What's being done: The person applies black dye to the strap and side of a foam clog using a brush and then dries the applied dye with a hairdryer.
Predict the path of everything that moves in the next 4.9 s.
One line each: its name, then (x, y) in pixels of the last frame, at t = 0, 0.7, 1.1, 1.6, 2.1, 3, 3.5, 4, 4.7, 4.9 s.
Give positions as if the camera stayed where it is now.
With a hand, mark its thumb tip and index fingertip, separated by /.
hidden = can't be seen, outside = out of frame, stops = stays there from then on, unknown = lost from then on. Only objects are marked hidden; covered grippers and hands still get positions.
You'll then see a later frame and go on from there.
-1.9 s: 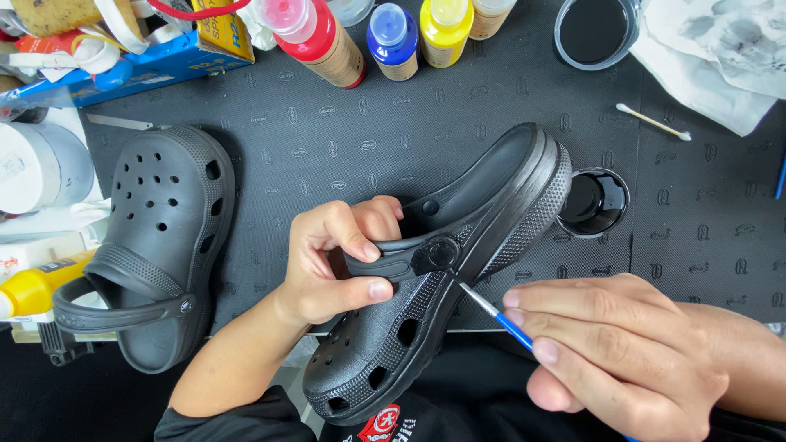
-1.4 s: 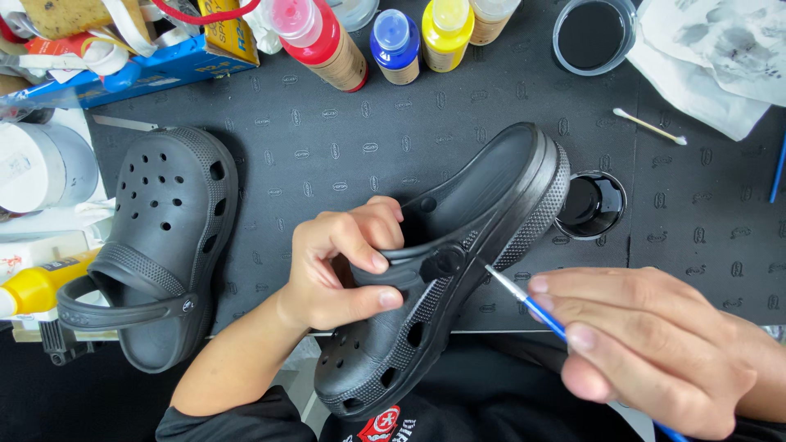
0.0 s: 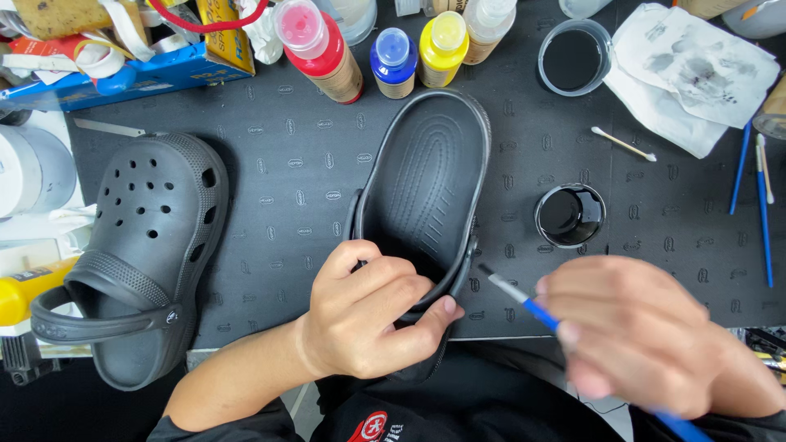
black foam clog: (418, 233) (420, 228) (419, 228) (419, 229) (428, 234) (442, 237) (443, 240) (446, 238) (451, 235) (452, 234)
blue-handled paintbrush: (589, 354) (624, 254) (618, 294) (626, 305) (617, 331) (586, 354) (606, 360) (599, 362) (592, 397) (579, 388)
left hand: (456, 303)/(442, 311) (441, 306)/(433, 260) (438, 306)/(433, 260) (428, 305)/(421, 269) (427, 306)/(417, 270) (426, 315)/(411, 275) (421, 318)/(404, 278) (422, 328)/(403, 285) (428, 336)/(407, 295) (430, 336)/(411, 299)
right hand: (571, 368)/(581, 315) (553, 236)/(550, 219) (544, 285)/(543, 249) (563, 299)/(559, 255) (556, 320)/(552, 273) (570, 381)/(565, 312) (585, 393)/(581, 321) (567, 392)/(582, 322) (571, 432)/(578, 371) (561, 428)/(575, 362)

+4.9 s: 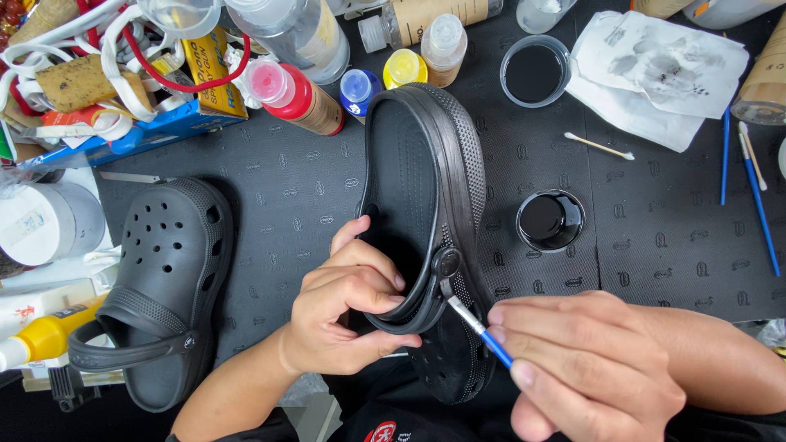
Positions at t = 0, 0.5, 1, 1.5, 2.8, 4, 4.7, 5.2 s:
blue-handled paintbrush: (534, 387) (517, 396) (535, 406) (554, 390) (643, 275) (649, 265) (649, 261) (652, 259)
left hand: (415, 346)/(393, 311) (416, 350)/(394, 317) (418, 351)/(397, 321) (418, 352)/(397, 322) (419, 356)/(397, 328) stops
right hand: (516, 426)/(532, 362) (504, 437)/(519, 374) (522, 423)/(530, 382) (537, 410)/(549, 366) (634, 276)/(572, 264) (636, 272)/(570, 260) (641, 268)/(575, 257) (632, 268)/(567, 262)

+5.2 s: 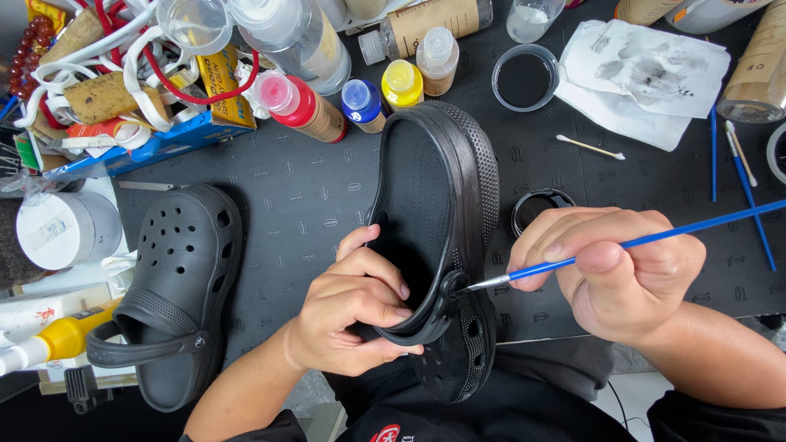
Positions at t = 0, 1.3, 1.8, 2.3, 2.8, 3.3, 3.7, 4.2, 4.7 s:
blue-handled paintbrush: (626, 244) (621, 238) (618, 229) (614, 233) (623, 241) (634, 236) (623, 341) (611, 377) (554, 375)
left hand: (416, 352)/(399, 321) (415, 354)/(397, 321) (416, 354)/(398, 321) (418, 356)/(401, 326) (419, 358)/(404, 327) (413, 354)/(395, 325) (401, 346)/(378, 325) (400, 344)/(373, 319) (411, 338)/(381, 309)
right hand: (606, 252)/(552, 252) (597, 255)/(544, 252) (609, 237)/(554, 249) (609, 239)/(555, 253) (605, 255)/(553, 252) (642, 244)/(588, 236) (605, 352)/(562, 294) (577, 383)/(556, 322) (528, 396)/(544, 334)

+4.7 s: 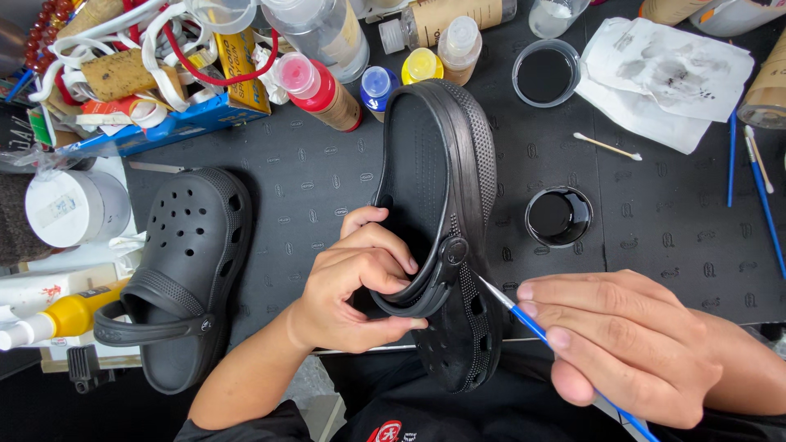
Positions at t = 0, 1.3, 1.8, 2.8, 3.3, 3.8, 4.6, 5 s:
black foam clog: (442, 237) (424, 226) (421, 225) (418, 247) (423, 237) (427, 239) (406, 224) (416, 224)
blue-handled paintbrush: (575, 366) (542, 356) (534, 350) (677, 194) (601, 219) (658, 277) (563, 274) (531, 329)
left hand: (421, 328)/(393, 296) (443, 322)/(415, 295) (445, 322)/(414, 296) (432, 311)/(407, 279) (437, 314)/(404, 275) (420, 322)/(395, 280) (427, 311)/(409, 269) (429, 313)/(399, 285)
right hand: (548, 386)/(565, 324) (549, 414)/(546, 333) (539, 405)/(542, 330) (608, 185)/(613, 202) (555, 209)/(571, 216) (699, 281)/(667, 246) (591, 305)/(564, 252) (526, 333)/(546, 304)

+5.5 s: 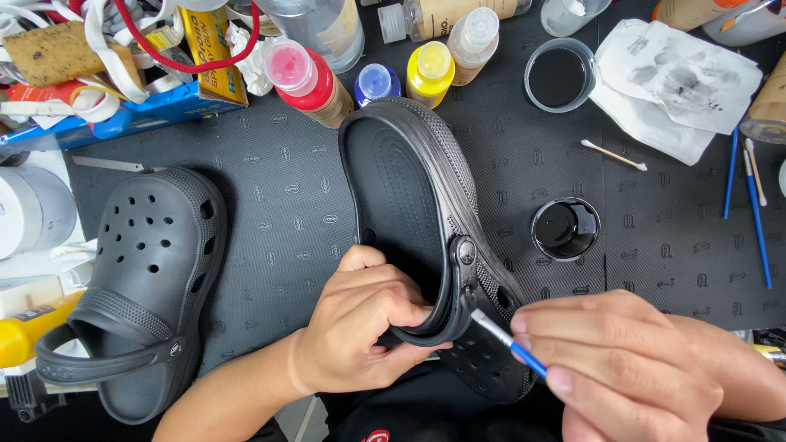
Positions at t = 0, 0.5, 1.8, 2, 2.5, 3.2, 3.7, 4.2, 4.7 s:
black foam clog: (434, 248) (436, 251) (427, 249) (430, 250) (425, 255) (424, 266) stops
blue-handled paintbrush: (567, 393) (574, 405) (591, 398) (616, 373) (661, 348) (615, 191) (613, 187) (612, 175) (605, 182)
left hand: (451, 346)/(418, 325) (450, 347)/(419, 325) (451, 353)/(445, 321) (450, 354)/(447, 318) (446, 363)/(447, 321) (442, 347)/(448, 299) stops
right hand: (570, 422)/(569, 365) (571, 438)/(574, 378) (598, 415)/(599, 372) (647, 441)/(613, 350) (717, 388)/(648, 315) (574, 192)/(556, 222) (566, 180)/(554, 211) (564, 171)/(548, 203) (561, 173)/(547, 205)

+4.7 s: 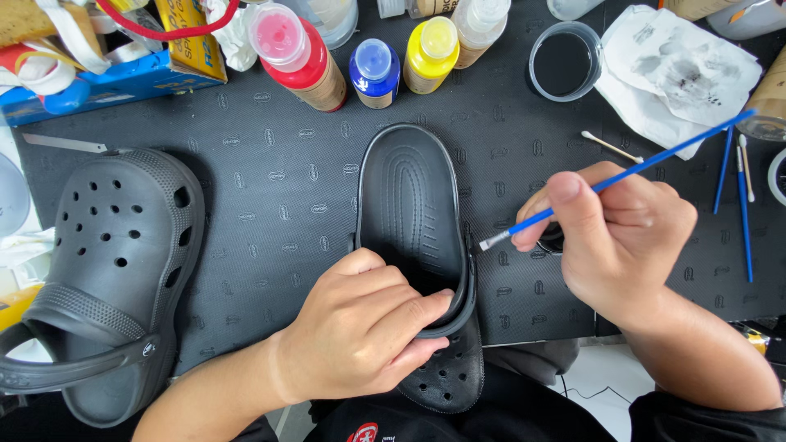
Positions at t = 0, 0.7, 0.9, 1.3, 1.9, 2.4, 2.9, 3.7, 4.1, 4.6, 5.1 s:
blue-handled paintbrush: (614, 180) (608, 170) (635, 206) (622, 306) (606, 322) (625, 370) (624, 342) (631, 300) (630, 245) (608, 232) (609, 278)
left hand: (440, 350)/(444, 301) (442, 351)/(446, 303) (439, 351)/(442, 303) (437, 355)/(444, 300) (435, 357)/(441, 303) (434, 355)/(440, 300) (431, 355)/(440, 302) (437, 352)/(437, 297) (452, 340)/(439, 301) (433, 315)/(440, 310) (433, 318)/(442, 310)
right hand: (569, 169)/(550, 201) (562, 167)/(544, 196) (578, 200)/(561, 209) (534, 299)/(539, 257) (533, 326)/(531, 276) (552, 379)/(533, 311) (559, 363)/(538, 301) (596, 306)/(574, 259) (614, 250)/(575, 225) (592, 240)/(563, 227) (601, 282)/(568, 260)

